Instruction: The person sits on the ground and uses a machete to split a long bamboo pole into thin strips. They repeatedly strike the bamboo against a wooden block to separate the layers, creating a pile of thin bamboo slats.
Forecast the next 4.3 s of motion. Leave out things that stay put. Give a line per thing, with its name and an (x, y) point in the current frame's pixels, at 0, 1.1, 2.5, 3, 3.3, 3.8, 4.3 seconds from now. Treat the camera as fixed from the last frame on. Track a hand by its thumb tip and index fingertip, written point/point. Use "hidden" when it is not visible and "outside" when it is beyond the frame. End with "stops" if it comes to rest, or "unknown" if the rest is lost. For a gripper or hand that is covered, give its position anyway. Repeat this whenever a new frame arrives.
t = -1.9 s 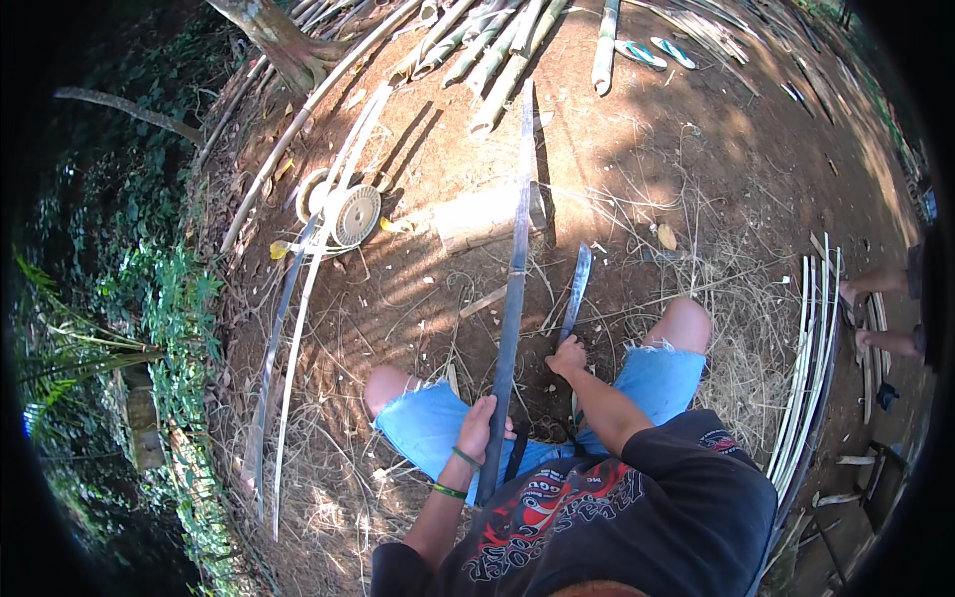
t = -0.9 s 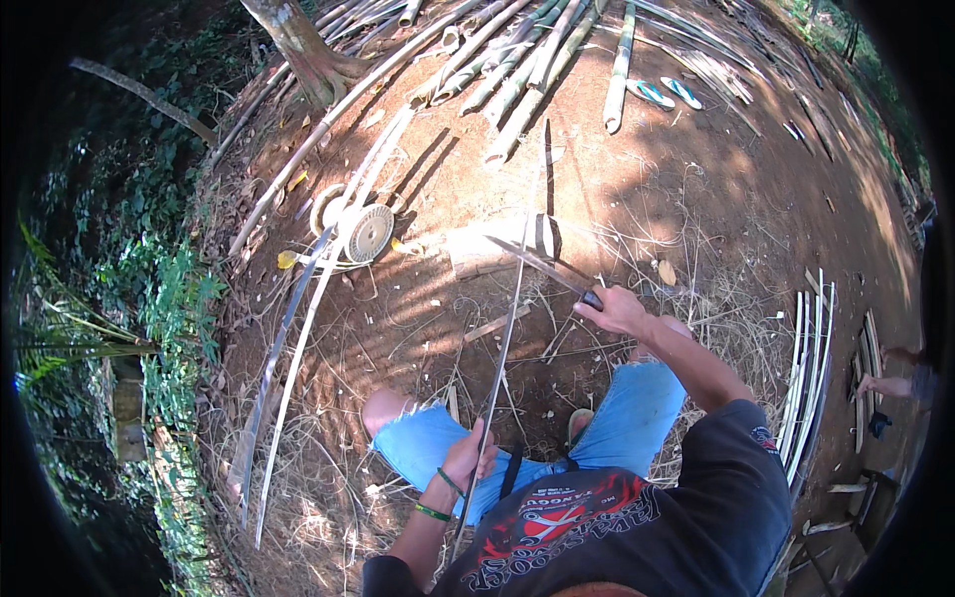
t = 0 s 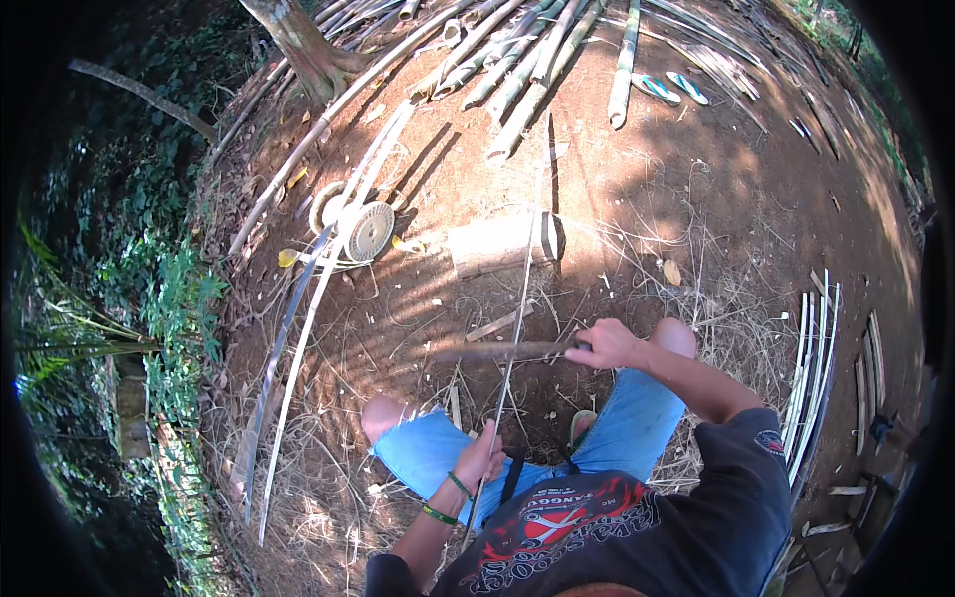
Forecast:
machete with dark handle: (522, 351) (540, 346) (545, 281) (506, 396) (524, 360) (533, 295) (533, 356)
long split bamboo slat: (521, 313) (513, 318) (507, 333) (508, 326) (502, 325) (507, 326) (507, 315)
left hand: (488, 420)/(491, 452) (478, 440)/(483, 472) (471, 444)/(507, 453) (473, 441)/(509, 452) (469, 442)/(504, 452) (470, 453)/(507, 462) (466, 446)/(503, 451)
right hand: (569, 345)/(591, 346) (580, 318)/(600, 307) (574, 322)/(598, 329) (559, 378)/(581, 368) (571, 364)/(596, 357) (583, 309)/(603, 309) (573, 352)/(602, 353)

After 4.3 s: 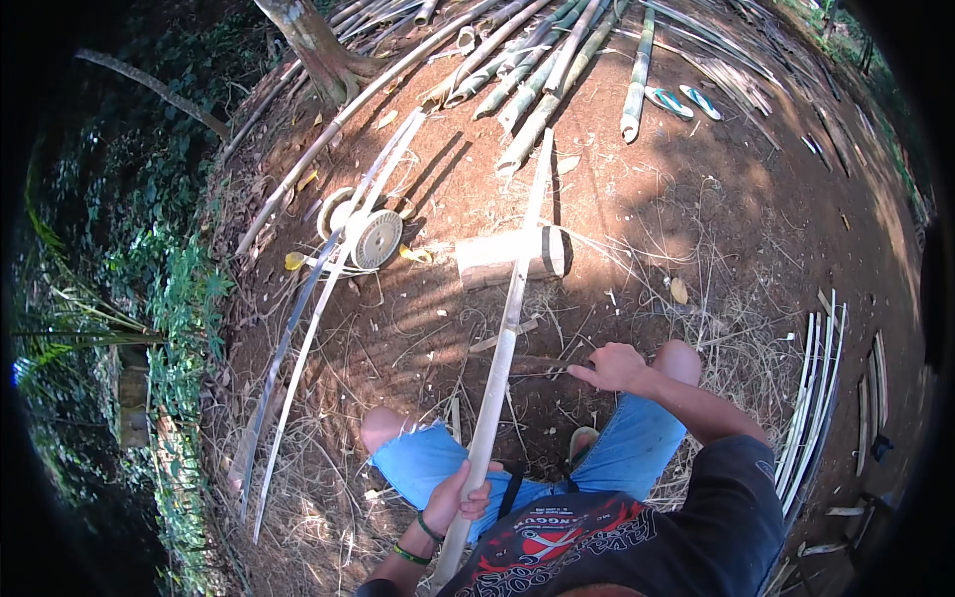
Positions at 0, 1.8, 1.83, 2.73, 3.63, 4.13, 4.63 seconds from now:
machete with dark handle: (534, 372) (531, 332) (542, 315) (586, 261) (561, 281) (518, 364) (536, 295)
left hand: (463, 460)/(500, 466) (482, 459)/(506, 475) (483, 460)/(507, 475) (485, 467)/(509, 481) (466, 510)/(481, 525) (467, 495)/(473, 524) (465, 495)/(471, 523)
right hand: (575, 369)/(604, 370) (574, 351)/(600, 351) (579, 335)/(604, 338) (607, 286)/(629, 291) (592, 297)/(615, 296) (562, 375)/(589, 366) (564, 309)/(591, 307)

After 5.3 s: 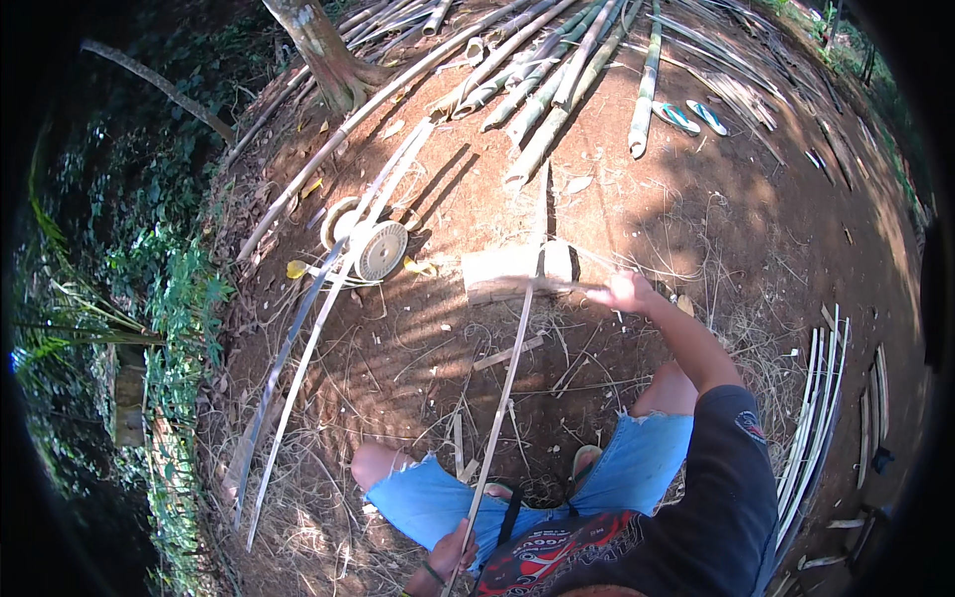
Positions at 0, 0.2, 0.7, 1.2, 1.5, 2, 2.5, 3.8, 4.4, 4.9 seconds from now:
machete with dark handle: (558, 285) (580, 248) (604, 276) (599, 261) (578, 258) (527, 283) (490, 349) (484, 355) (481, 361) (478, 364)
long split bamboo slat: (516, 355) (507, 349) (500, 359) (506, 352) (507, 353) (502, 357) (496, 377) (495, 382) stops
left hand: (462, 522)/(467, 550) (455, 519)/(462, 546) (443, 519)/(462, 542) (448, 515)/(465, 533) (454, 514)/(467, 533) (449, 512)/(465, 530) stops
right hand: (590, 300)/(610, 295) (600, 268)/(620, 275) (619, 303)/(642, 287) (618, 291)/(641, 275) (603, 291)/(630, 271) (561, 317)/(598, 286) (535, 380)/(567, 326) (533, 385)/(588, 343) (530, 391)/(575, 344) (527, 390)/(567, 341)

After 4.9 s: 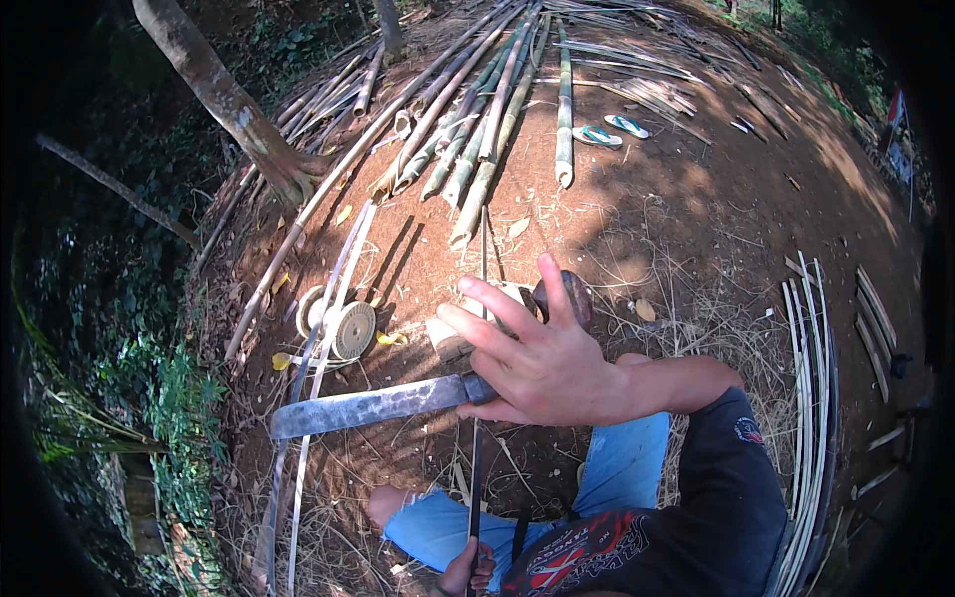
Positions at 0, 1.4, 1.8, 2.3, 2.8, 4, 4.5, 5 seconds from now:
machete with dark handle: (430, 396) (438, 385) (436, 386) (433, 357) (445, 353) (414, 369) (420, 373) (424, 374)
right hand: (475, 409)/(495, 362) (484, 402)/(501, 352) (480, 402)/(499, 350) (480, 381)/(497, 340) (483, 373)/(509, 337) (461, 388)/(485, 347) (462, 392)/(475, 334) (466, 394)/(480, 339)

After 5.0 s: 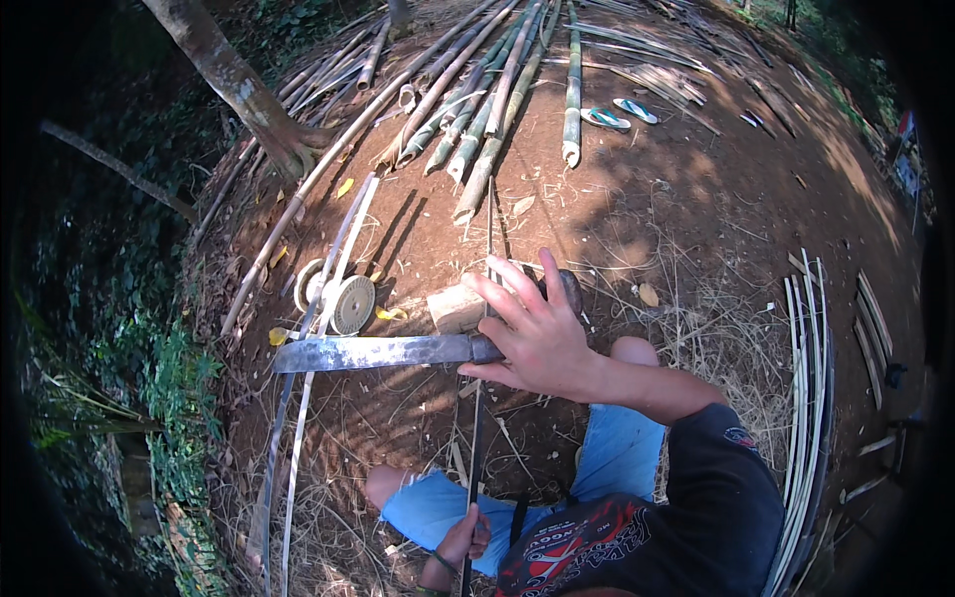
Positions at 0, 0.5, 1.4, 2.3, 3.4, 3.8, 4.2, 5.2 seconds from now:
machete with dark handle: (430, 351) (463, 365) (465, 355) (509, 243) (547, 206) (534, 324) (512, 296) (486, 281)
long split bamboo slat: (480, 391) (487, 386) (472, 381) (467, 380) (535, 328) (543, 319) (524, 312) (476, 344)
left hand: (472, 506)/(489, 527) (459, 500)/(485, 522) (464, 501)/(444, 504) (436, 589)/(412, 585) (496, 460)/(475, 468) (511, 464)/(492, 468) (494, 446)/(472, 445) (505, 432)/(475, 409)
right hand: (473, 373)/(489, 315) (498, 386)/(523, 373) (482, 406)/(499, 410) (483, 287)/(495, 279) (555, 246)/(568, 247) (531, 374)/(541, 383) (508, 357)/(518, 361) (483, 333)/(492, 326)

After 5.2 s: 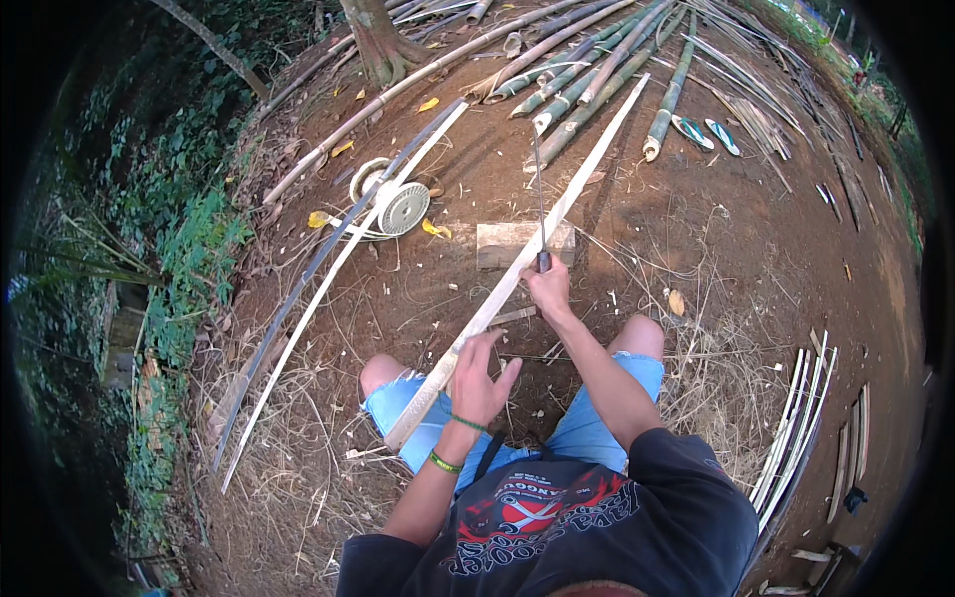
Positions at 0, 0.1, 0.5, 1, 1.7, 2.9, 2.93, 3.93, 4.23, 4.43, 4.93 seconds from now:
machete with dark handle: (542, 224) (539, 212) (535, 189) (454, 287) (566, 229) (548, 232) (566, 212) (587, 227) (590, 209) (561, 233) (509, 247)
long split bamboo slat: (512, 278) (499, 272) (479, 261) (489, 193) (533, 193) (499, 195) (501, 193) (516, 195) (523, 191) (527, 193) (534, 187)
left hand: (514, 363)/(495, 330) (513, 420)/(498, 382) (336, 404)/(354, 365) (275, 371)/(336, 372) (322, 403)/(365, 402) (296, 361)/(339, 388) (299, 362)/(342, 388) (284, 378)/(327, 405) stops
right hand: (523, 269)/(533, 267) (515, 260)/(526, 258) (512, 235)/(525, 241) (510, 324)/(537, 318) (613, 257)/(622, 252) (583, 274)/(592, 275) (596, 265)/(603, 268) (615, 250)/(621, 253) (607, 258)/(613, 261) (601, 261)/(608, 260) (584, 235)/(589, 226)

